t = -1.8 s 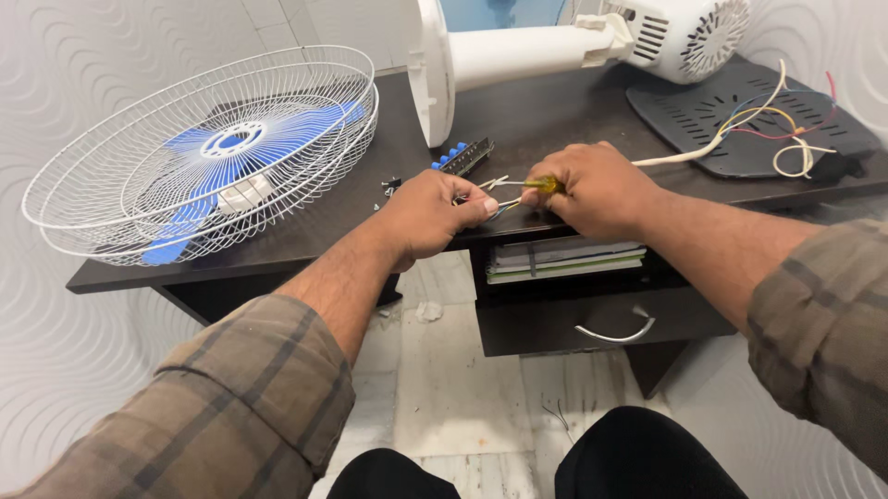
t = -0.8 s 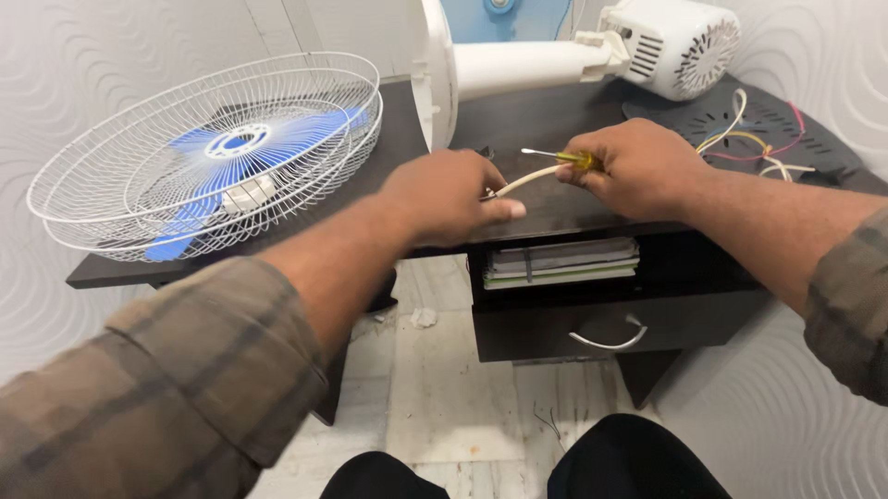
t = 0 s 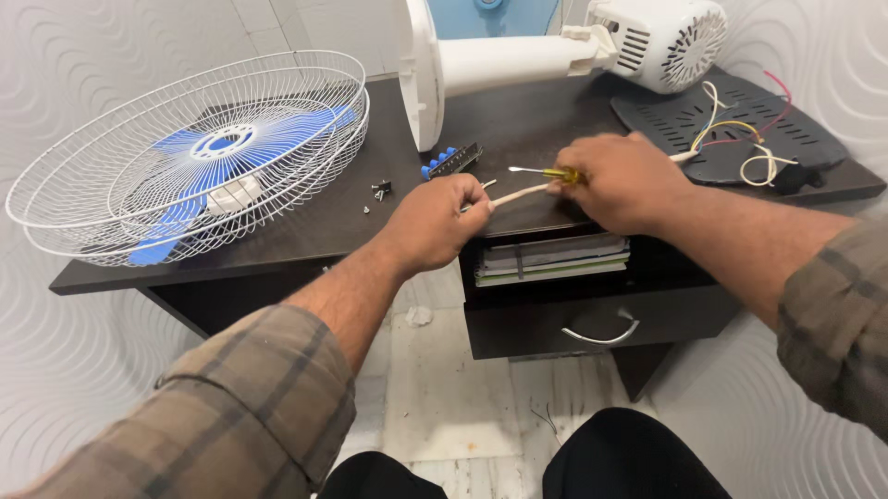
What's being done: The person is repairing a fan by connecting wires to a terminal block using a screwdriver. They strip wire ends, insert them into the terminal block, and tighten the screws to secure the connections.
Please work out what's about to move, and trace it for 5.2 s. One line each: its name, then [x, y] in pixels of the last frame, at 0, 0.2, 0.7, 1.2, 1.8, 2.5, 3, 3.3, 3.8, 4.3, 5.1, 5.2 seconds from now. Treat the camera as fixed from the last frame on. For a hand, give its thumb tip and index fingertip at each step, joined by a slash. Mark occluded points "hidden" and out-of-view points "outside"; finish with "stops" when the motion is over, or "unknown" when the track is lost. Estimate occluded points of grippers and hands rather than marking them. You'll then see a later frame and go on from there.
yellow-handled screwdriver: [561, 175] [522, 184] [501, 196] [503, 201] [508, 198] [507, 193] [511, 194] [510, 180] [515, 180] [523, 180] [532, 183] [533, 185]
white cable with colored wires: [674, 158] [649, 156] [642, 181] [641, 169] [645, 170] [653, 171] [661, 170] [662, 171] [665, 174] [665, 168] [671, 160] [675, 151]
left hand: [491, 207]/[480, 212] [488, 208]/[477, 216] [490, 212]/[478, 225] [487, 216]/[482, 225] [491, 212]/[479, 228] [486, 216]/[475, 229] [485, 214]/[477, 226] stops
right hand: [549, 188]/[562, 183] [526, 185]/[518, 181] [530, 205]/[518, 206] [537, 206]/[514, 205] [536, 206]/[519, 206] [536, 206]/[526, 202] [543, 204]/[532, 203] [535, 210]/[540, 195] [540, 205]/[542, 190] [542, 202]/[545, 189] [568, 197]/[554, 188] [565, 194]/[552, 191]

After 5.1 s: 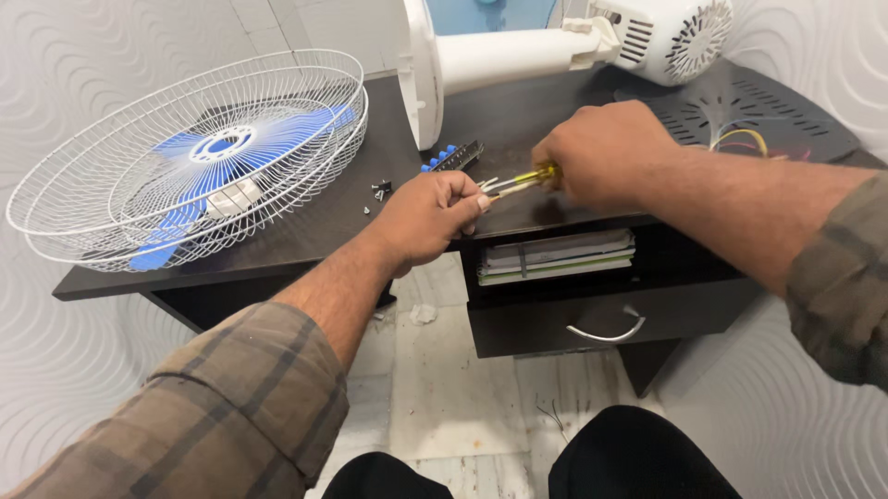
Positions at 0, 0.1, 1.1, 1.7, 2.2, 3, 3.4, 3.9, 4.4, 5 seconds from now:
yellow-handled screwdriver: [534, 176] [536, 177] [543, 174] [540, 166] [552, 171] [527, 170] [536, 160] [539, 157] [534, 159] [538, 151]
white cable with colored wires: [677, 150] [680, 141] [688, 145] [667, 166] [675, 164] [656, 178] [660, 170] [661, 170] [653, 168] [667, 170]
left hand: [486, 203]/[478, 215] [486, 204]/[479, 216] [486, 206]/[482, 215] [485, 206]/[481, 213] [475, 206]/[476, 192] [482, 205]/[484, 201] [480, 206]/[478, 185] [485, 200]/[462, 203] [487, 199]/[481, 197] [460, 180]/[464, 191]
right hand: [571, 190]/[557, 181] [568, 186]/[554, 184] [583, 183]/[565, 180] [528, 208]/[534, 173] [535, 193]/[543, 185] [518, 195]/[520, 180] [523, 184]/[524, 188] [521, 181]/[531, 188] [508, 194]/[540, 197] [519, 180]/[523, 181]

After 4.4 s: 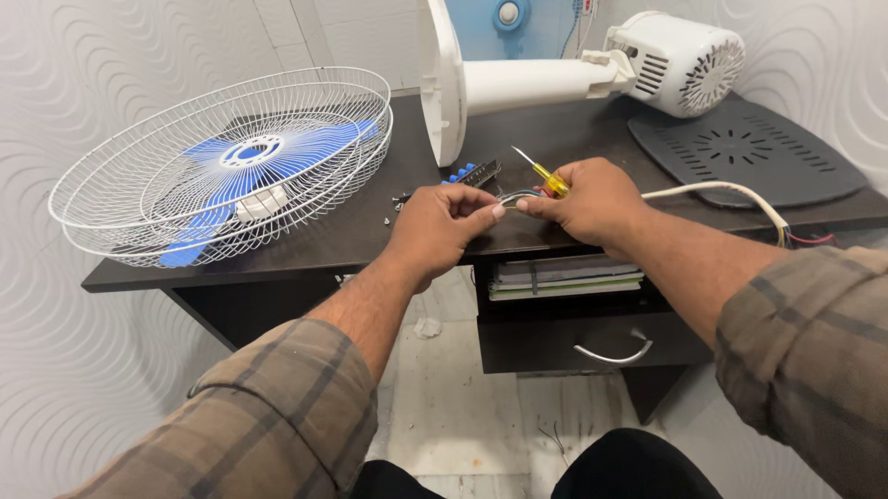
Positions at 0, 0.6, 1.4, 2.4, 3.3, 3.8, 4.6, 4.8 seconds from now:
left hand: [501, 213]/[495, 211] [475, 193]/[478, 204] [499, 216]/[504, 221] [487, 211]/[489, 212] [454, 157]/[460, 204] [475, 193]/[481, 212] [506, 194]/[499, 175] [498, 181]/[495, 179]
right hand: [521, 209]/[551, 214] [532, 196]/[536, 197] stops

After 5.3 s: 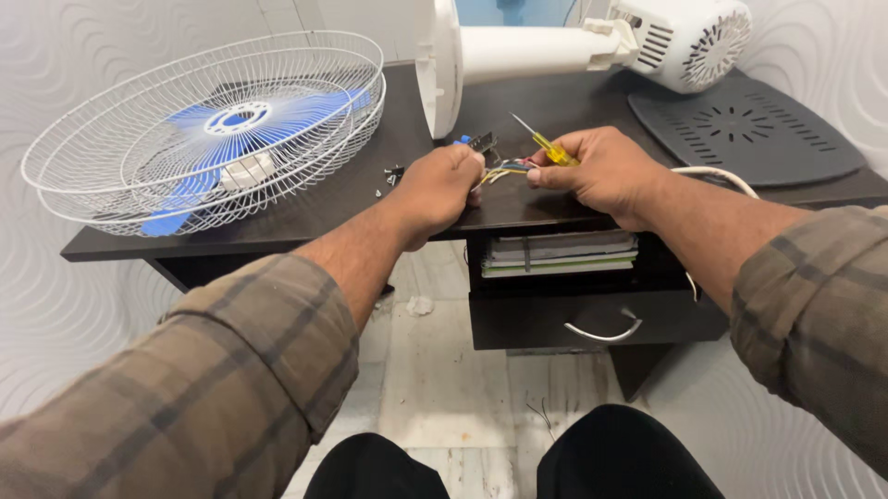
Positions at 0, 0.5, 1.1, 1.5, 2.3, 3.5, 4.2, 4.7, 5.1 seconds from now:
white cable with colored wires: [684, 171] [515, 168] [701, 166] [703, 167] [706, 168] [702, 168] [708, 171] stops
left hand: [479, 163]/[479, 189] [482, 157]/[478, 152] [494, 173]/[496, 169] [485, 163]/[486, 177] [491, 165]/[491, 171] [487, 162]/[485, 183] [447, 134]/[477, 163] [494, 181]/[493, 185] [482, 163]/[482, 189]

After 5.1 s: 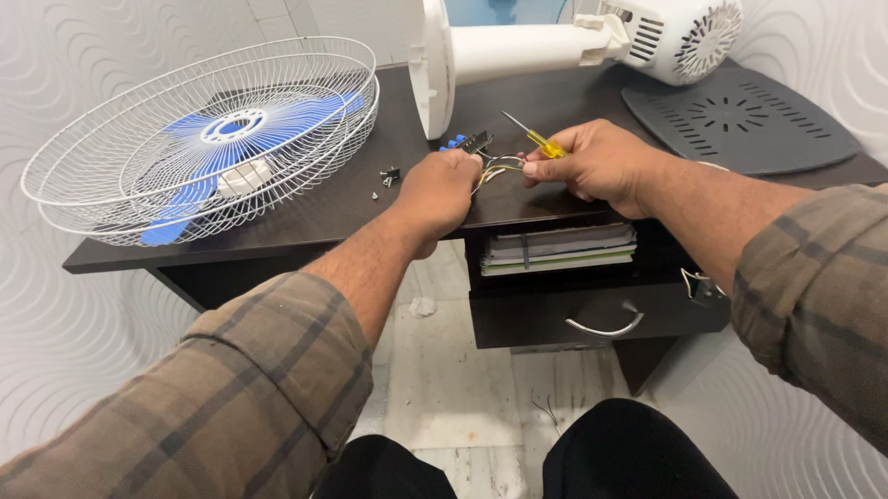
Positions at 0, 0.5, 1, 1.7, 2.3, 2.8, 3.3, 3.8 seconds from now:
white cable with colored wires: [708, 165] [511, 156] [513, 159] [513, 159] [508, 166] stops
left hand: [477, 162]/[478, 188] [458, 124]/[479, 188] [474, 161]/[480, 186] [423, 117]/[467, 186] [490, 171]/[486, 174] [476, 158]/[473, 191] [463, 129]/[463, 190] [504, 188]/[492, 179]

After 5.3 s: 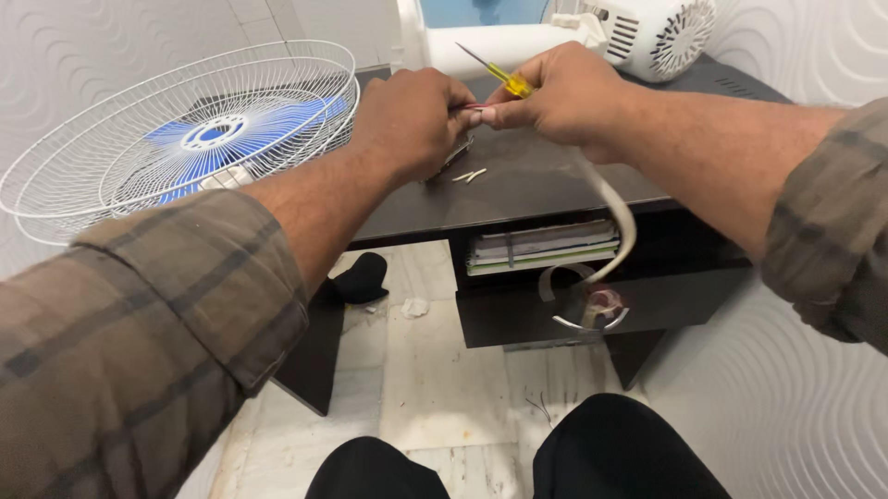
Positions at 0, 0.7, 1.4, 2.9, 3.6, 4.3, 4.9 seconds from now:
yellow-handled screwdriver: [506, 79] [655, 89] [751, 32] [673, 105] [726, 78] [822, 88] [583, 126]
white cable with colored wires: [610, 197] [581, 95] [590, 81] [574, 107] [578, 113] [583, 116] [574, 122]
left hand: [483, 120]/[472, 118] [394, 67]/[396, 89] [401, 119]/[402, 140] [453, 161]/[460, 153] [457, 167]/[465, 160] stops
right hand: [487, 124]/[490, 118] [639, 116]/[662, 142] [744, 85]/[754, 84] [651, 134]/[671, 101] [690, 98]/[725, 75] [800, 81]/[814, 67] [581, 145]/[588, 131]

